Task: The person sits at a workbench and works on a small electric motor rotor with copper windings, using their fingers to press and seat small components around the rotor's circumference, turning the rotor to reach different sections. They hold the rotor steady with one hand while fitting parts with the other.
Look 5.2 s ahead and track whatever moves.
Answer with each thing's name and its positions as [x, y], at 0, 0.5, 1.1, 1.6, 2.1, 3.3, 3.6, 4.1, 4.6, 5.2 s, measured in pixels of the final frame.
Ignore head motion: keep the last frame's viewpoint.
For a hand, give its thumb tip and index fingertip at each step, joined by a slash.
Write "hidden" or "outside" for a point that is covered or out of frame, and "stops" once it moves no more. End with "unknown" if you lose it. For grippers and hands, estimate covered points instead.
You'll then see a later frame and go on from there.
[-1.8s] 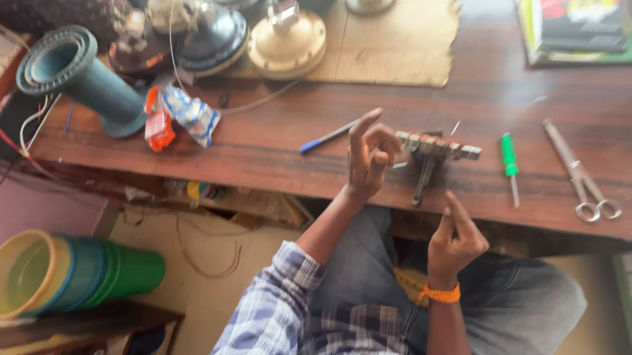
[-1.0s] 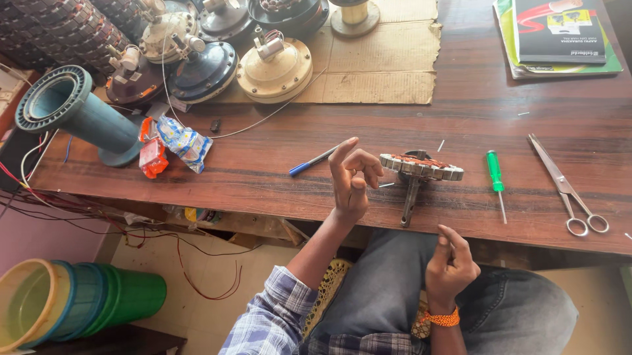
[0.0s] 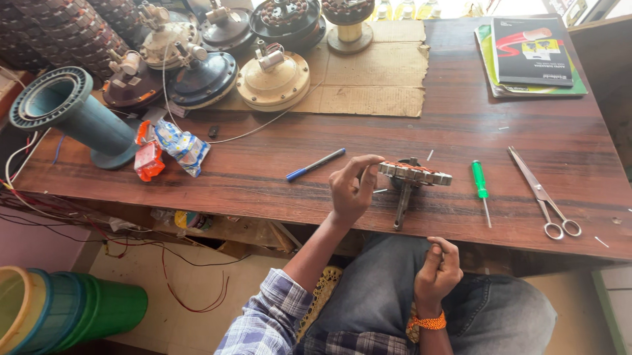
motor rotor with copper windings and shaft: [413, 175] [415, 174] [417, 173] [413, 177] [418, 178] [420, 179] [414, 178] [423, 186] [420, 183] [410, 176]
left hand: [375, 165]/[380, 159] [378, 162]/[383, 157] [382, 161]/[386, 155] [406, 204]/[420, 197] [415, 209]/[427, 202] [429, 191]/[425, 200] [433, 194]/[424, 181] [425, 202]/[442, 156] [418, 205]/[433, 200] [417, 187]/[412, 192]
right hand: [438, 243]/[433, 238] [419, 250]/[415, 255] [417, 250]/[414, 256] [418, 256]/[413, 264] [470, 243]/[467, 233] [442, 158]/[445, 154] [456, 162]/[460, 159] [454, 207]/[454, 201] [424, 228]/[421, 222] [431, 162]/[435, 159]

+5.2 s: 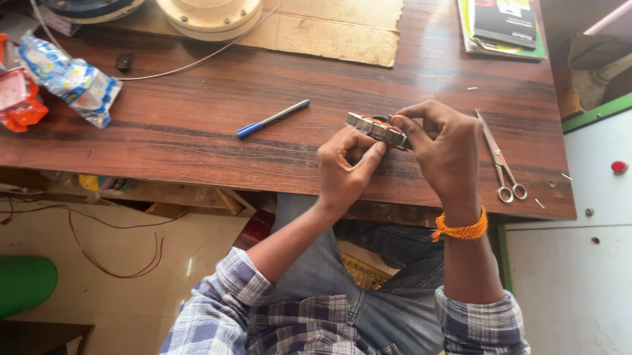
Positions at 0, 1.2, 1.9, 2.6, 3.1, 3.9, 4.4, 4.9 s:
left hand: [381, 145]/[375, 150] [387, 155]/[415, 112] [382, 159]/[385, 153] [382, 143]/[378, 149] [400, 153]/[392, 124] [381, 147]/[405, 141] [382, 161]/[397, 154] [386, 147]/[383, 141]
right hand: [399, 117]/[403, 113] [406, 160]/[410, 155] [383, 179]/[386, 174] [397, 123]/[403, 121] [409, 119]/[414, 117] [375, 183]/[372, 179] [400, 215]/[401, 209] [429, 190]/[430, 186]

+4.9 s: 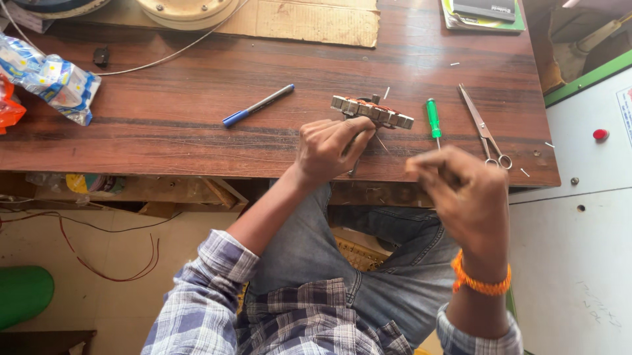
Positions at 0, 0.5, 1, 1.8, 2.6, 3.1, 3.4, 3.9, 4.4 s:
left hand: [372, 129]/[368, 123] [372, 132]/[373, 132] [365, 131]/[369, 129] [373, 138]/[396, 94] [364, 148]/[383, 139] [367, 131]/[361, 131] [369, 127]/[365, 131] [372, 132]/[397, 74] [374, 129]/[395, 109]
right hand: [416, 168]/[417, 164] [405, 72]/[408, 71] [387, 68]/[391, 66] [406, 142]/[404, 136] [387, 176]/[390, 171] [391, 108]/[396, 104] [389, 87]/[390, 83] [418, 113]/[420, 113] [370, 146]/[375, 141]

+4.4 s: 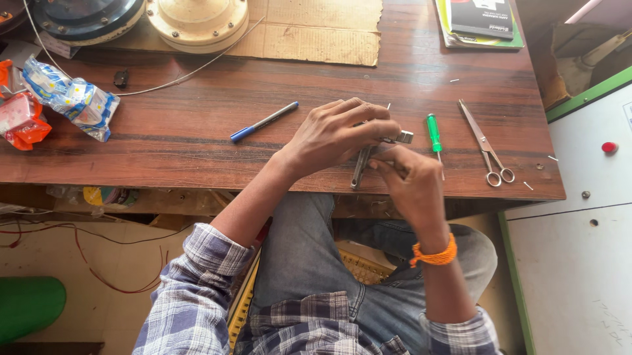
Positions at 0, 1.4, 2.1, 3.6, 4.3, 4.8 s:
left hand: [377, 144]/[396, 125] [382, 155]/[380, 136] [376, 144]/[394, 126] [366, 140]/[364, 148] [373, 151]/[399, 99] [374, 149]/[388, 118]
right hand: [373, 161]/[378, 155] [403, 113]/[408, 111] [396, 144]/[396, 140] [384, 102]/[385, 98] [408, 141]/[405, 138] [389, 150]/[390, 145]

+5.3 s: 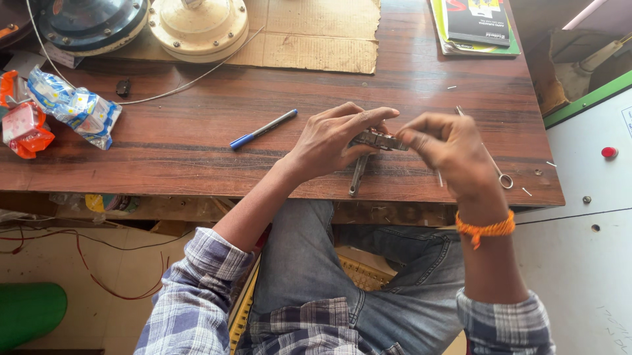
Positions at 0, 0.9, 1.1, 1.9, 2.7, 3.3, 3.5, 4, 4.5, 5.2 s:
left hand: [376, 156]/[395, 108] [372, 151]/[363, 149] [367, 146]/[361, 151] [369, 150]/[388, 100] [376, 147]/[391, 124] [368, 149]/[361, 147] [364, 145]/[361, 150] [374, 153]/[369, 133] [370, 155]/[395, 101] [366, 158]/[393, 135]
right hand: [402, 136]/[399, 136] [387, 163]/[390, 158] [383, 122]/[385, 117] [409, 140]/[406, 139] [382, 159]/[382, 155] [398, 161]/[401, 155] [386, 117]/[388, 112] [402, 125]/[405, 125] [408, 135]/[408, 132] [378, 170]/[380, 166]

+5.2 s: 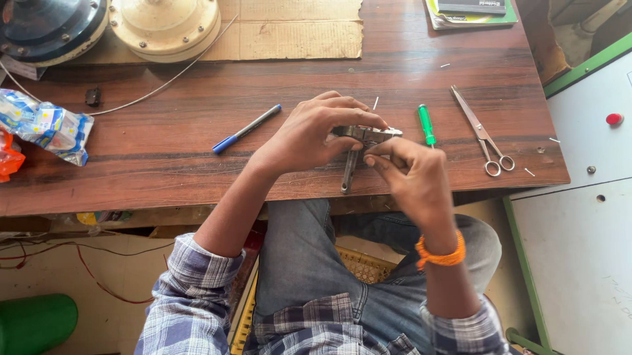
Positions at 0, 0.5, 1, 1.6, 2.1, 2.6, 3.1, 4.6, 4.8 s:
left hand: [356, 148]/[383, 121] [355, 151]/[376, 147] [363, 162]/[362, 149] [363, 141]/[355, 141] [381, 148]/[390, 108] [366, 143]/[387, 101] [369, 146]/[373, 83] [348, 141]/[345, 148] [347, 137]/[346, 146]
right hand: [370, 159]/[372, 155] [369, 178]/[368, 172] [401, 189]/[402, 180] [374, 95]/[377, 91] [404, 104]/[411, 100] [385, 149]/[390, 145] [390, 143]/[394, 141] [372, 96]/[375, 94] [368, 91]/[372, 88]

